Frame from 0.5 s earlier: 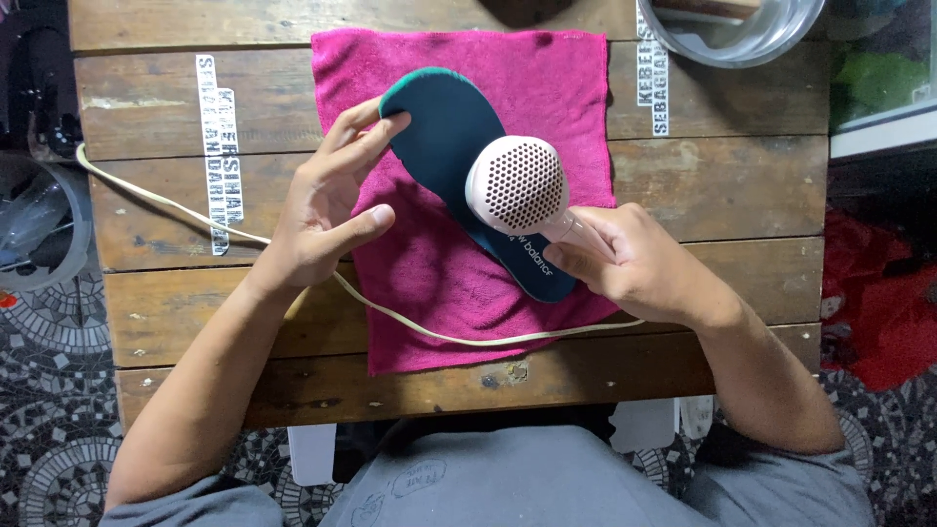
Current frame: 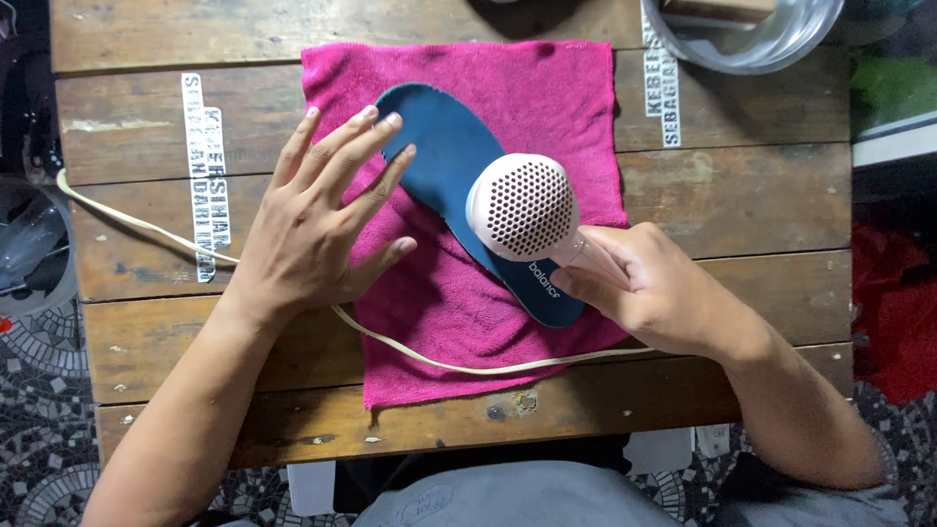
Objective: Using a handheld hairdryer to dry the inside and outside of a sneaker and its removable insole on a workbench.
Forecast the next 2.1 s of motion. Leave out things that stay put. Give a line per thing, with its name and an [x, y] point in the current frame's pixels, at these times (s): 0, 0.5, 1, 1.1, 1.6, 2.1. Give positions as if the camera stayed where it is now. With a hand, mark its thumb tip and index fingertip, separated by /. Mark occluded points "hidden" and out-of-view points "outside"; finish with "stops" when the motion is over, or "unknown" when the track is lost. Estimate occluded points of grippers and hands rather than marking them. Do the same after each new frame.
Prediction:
left hand: [422, 244]/[415, 150] [424, 266]/[431, 184] [432, 268]/[429, 184] [437, 272]/[429, 183] [453, 299]/[429, 189] [575, 485]/[558, 483]
right hand: [551, 280]/[592, 294] [564, 280]/[597, 296] [567, 283]/[601, 302] [565, 283]/[595, 302] [558, 286]/[598, 306] [558, 288]/[617, 304]

